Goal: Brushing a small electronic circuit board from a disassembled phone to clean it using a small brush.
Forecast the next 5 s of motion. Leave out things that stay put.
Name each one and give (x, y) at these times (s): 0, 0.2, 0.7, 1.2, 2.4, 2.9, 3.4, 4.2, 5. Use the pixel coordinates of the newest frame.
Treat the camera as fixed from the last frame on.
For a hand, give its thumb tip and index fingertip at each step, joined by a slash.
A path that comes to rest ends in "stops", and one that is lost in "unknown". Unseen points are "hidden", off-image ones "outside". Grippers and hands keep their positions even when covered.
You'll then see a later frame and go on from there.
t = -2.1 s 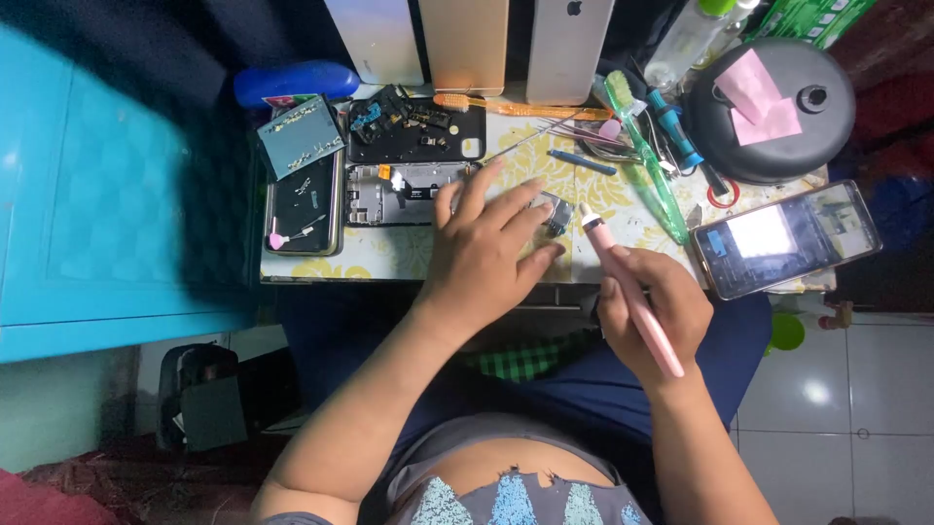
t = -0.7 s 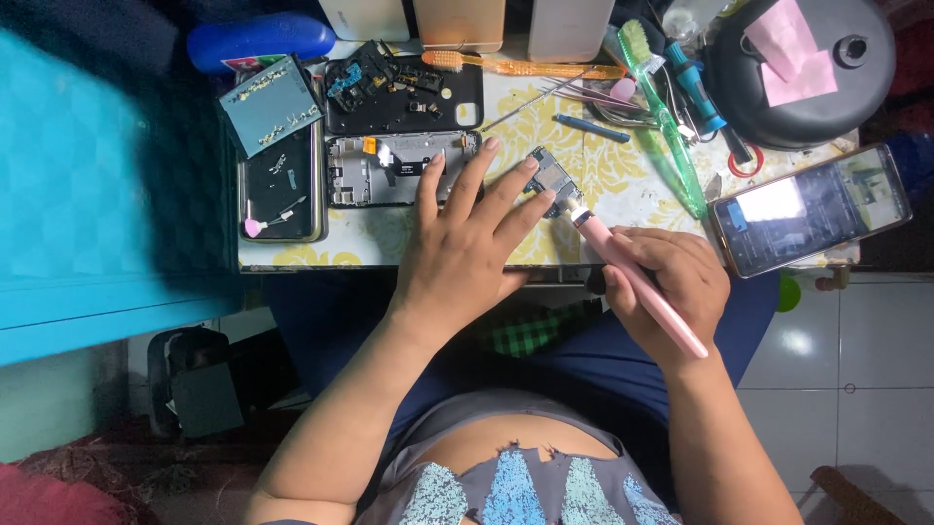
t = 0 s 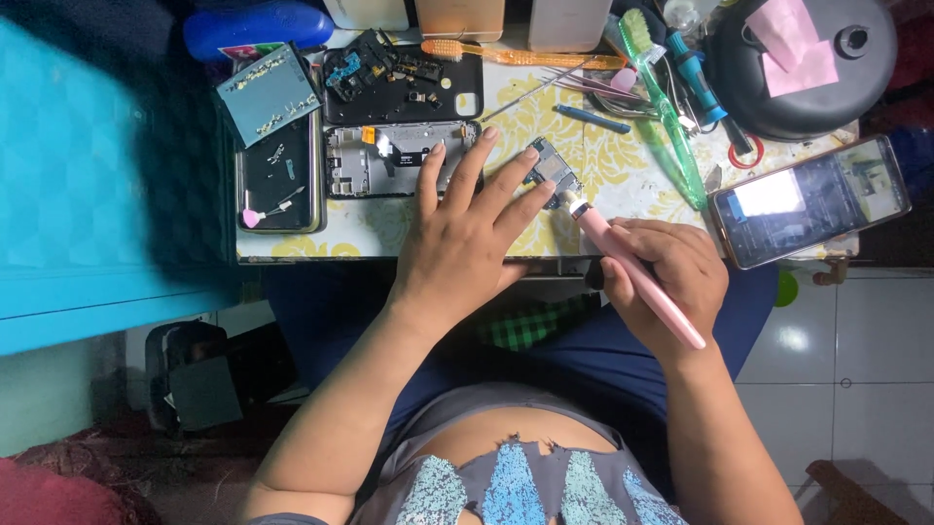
pink pen-shaped brush: (635, 271) (633, 271) (649, 286) (631, 270) (636, 267) (631, 271) (631, 276) (624, 270) (697, 268)
left hand: (532, 265)/(549, 185) (530, 263)/(549, 185) (530, 263)/(552, 184) (539, 258)/(547, 196) (536, 263)/(547, 198) (533, 262)/(545, 198) (533, 261)/(543, 199) (541, 255)/(542, 201) (565, 257)/(543, 199)
right hand: (607, 258)/(621, 244) (605, 259)/(619, 243) (631, 273)/(641, 255) (605, 256)/(618, 249) (608, 257)/(641, 255) (604, 257)/(620, 255) (605, 263)/(620, 261) (593, 258)/(615, 261) (685, 264)/(688, 237)

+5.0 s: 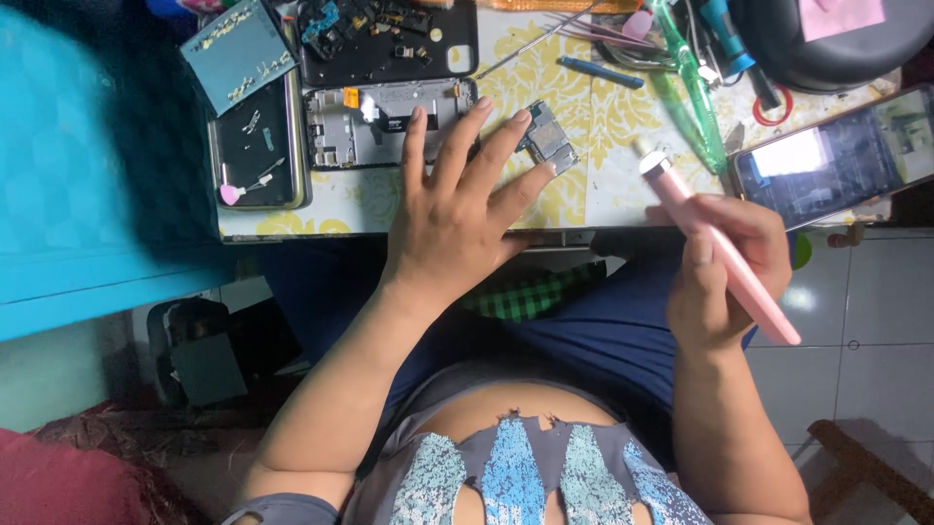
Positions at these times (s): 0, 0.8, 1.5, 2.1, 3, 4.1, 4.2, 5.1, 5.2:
pink pen-shaped brush: (715, 241) (717, 233) (690, 230) (631, 236) (630, 230) (649, 227) (643, 230) (632, 203) (638, 201)
left hand: (570, 230)/(546, 167) (566, 242)/(551, 136) (530, 236)/(535, 160) (525, 212)/(534, 167) (526, 222)/(534, 168) (532, 227)/(536, 166) (534, 226)/(536, 167) (521, 185)/(534, 164) (526, 198)/(537, 161)
right hand: (702, 237)/(706, 206) (694, 225)/(711, 200) (670, 224)/(677, 197) (603, 222)/(614, 212) (602, 219)/(607, 201) (615, 217)/(621, 190) (610, 219)/(618, 190) (595, 199)/(606, 171) (603, 187)/(611, 160)

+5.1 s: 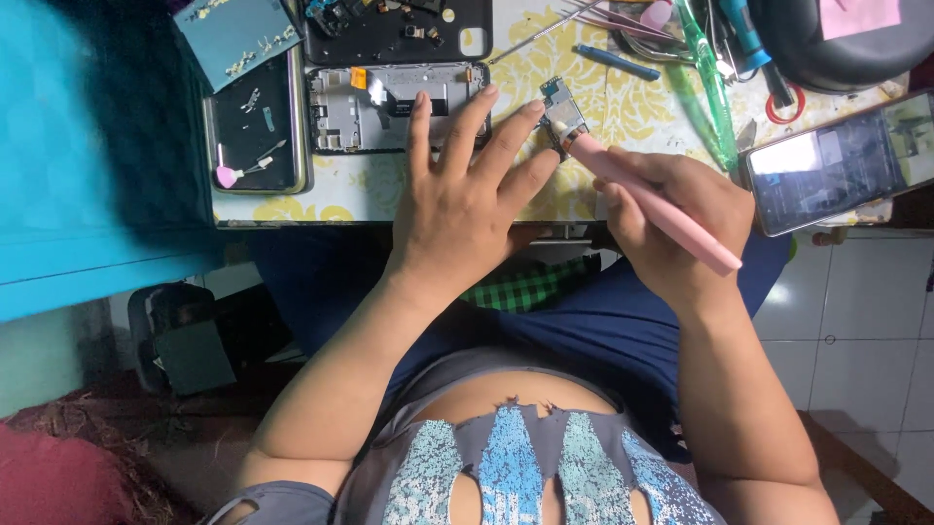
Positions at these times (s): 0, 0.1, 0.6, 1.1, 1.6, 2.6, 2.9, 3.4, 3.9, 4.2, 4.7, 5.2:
pink pen-shaped brush: (649, 197) (656, 195) (655, 198) (657, 202) (708, 251) (714, 225) (715, 224) (713, 195) (695, 199) (690, 201) (670, 208) (651, 221)
left hand: (534, 175)/(550, 153) (537, 189)/(552, 151) (555, 187)/(554, 146) (583, 221)/(551, 149) (566, 220)/(552, 150) (543, 229)/(563, 140) (532, 230)/(561, 141) (525, 202)/(557, 133) (530, 220)/(574, 125) (529, 218)/(564, 123) (530, 213)/(561, 125) (531, 226)/(561, 124)
right hand: (613, 191)/(622, 163) (622, 180)/(628, 152) (619, 184)/(629, 161) (621, 188)/(631, 165) (682, 228)/(687, 214) (697, 216)/(694, 190) (697, 209)/(698, 181) (688, 172)/(685, 154) (669, 168)/(669, 157) (665, 176)/(661, 160) (642, 193)/(654, 166) (634, 199)/(644, 196)

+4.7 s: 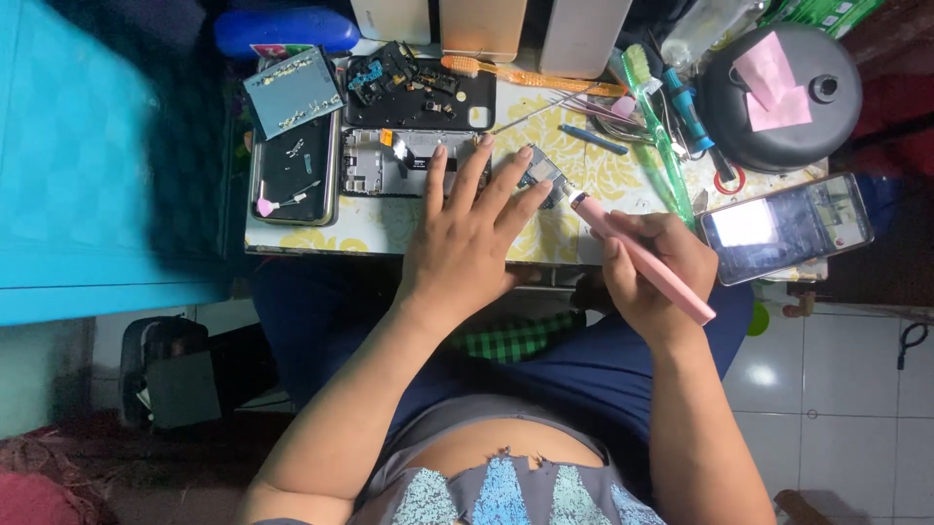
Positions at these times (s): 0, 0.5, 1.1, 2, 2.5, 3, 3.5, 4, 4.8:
pink pen-shaped brush: (636, 254) (622, 265) (623, 267) (627, 268) (630, 264) stops
small phone circuit board: (541, 174) (543, 173) (544, 175) (567, 176) (567, 176) (567, 176) (545, 177) stops
left hand: (520, 257)/(547, 184) (521, 269)/(547, 183) (519, 269)/(546, 184) (567, 279)/(587, 263) (545, 277)/(558, 274) (518, 300)/(499, 315) (548, 209)/(526, 166) (541, 209)/(525, 174) (539, 212)/(526, 173)
right hand: (612, 240)/(622, 220) (606, 246)/(615, 244) (601, 249)/(609, 244) (606, 250)/(617, 244) (613, 249)/(625, 248) (616, 246)/(620, 242) (609, 247)/(622, 240) (606, 246)/(620, 238) (604, 243)/(621, 232)

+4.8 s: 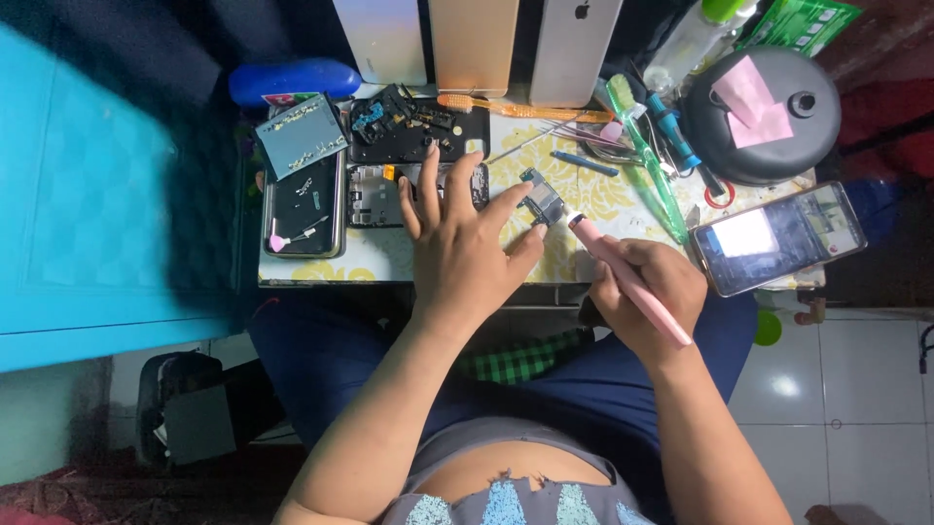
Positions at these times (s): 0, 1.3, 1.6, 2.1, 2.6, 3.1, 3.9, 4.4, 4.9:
right hand: (601, 260)/(617, 249) (603, 260)/(616, 242) (600, 258)/(612, 242) (596, 268)/(611, 254) (592, 265)/(608, 256) (586, 268)/(600, 258) (596, 268)/(613, 256) stops

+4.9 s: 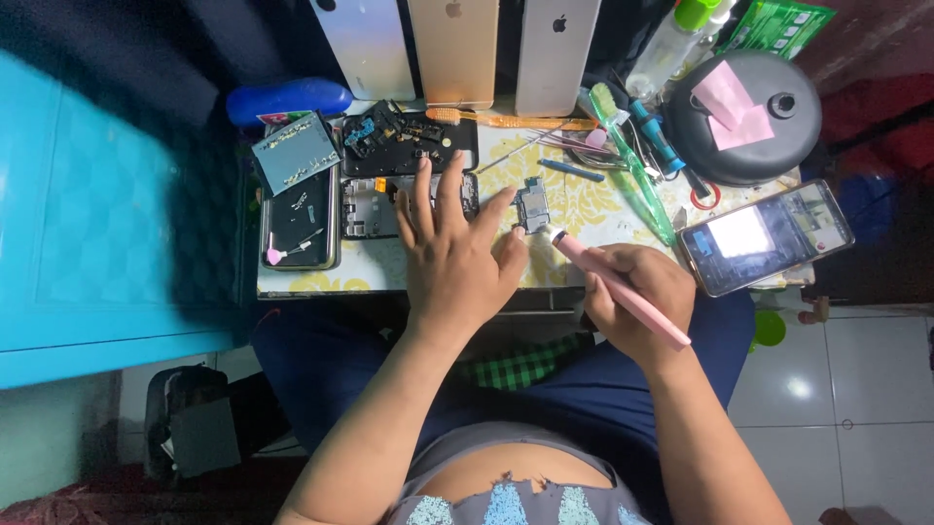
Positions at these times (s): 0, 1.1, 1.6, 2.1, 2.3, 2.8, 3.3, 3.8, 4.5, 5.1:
pink pen-shaped brush: (617, 284) (623, 270) (593, 282) (590, 279) (592, 279) (595, 277) (597, 280) (600, 278) (607, 282) (609, 284)
right hand: (592, 270)/(604, 260) (602, 257)/(607, 229) (568, 267)/(583, 247) (564, 266)/(580, 254) (568, 263)/(584, 251) (571, 267)/(586, 249) (574, 268)/(589, 252) (577, 265)/(589, 247) (581, 269)/(594, 254) (586, 272)/(598, 257)

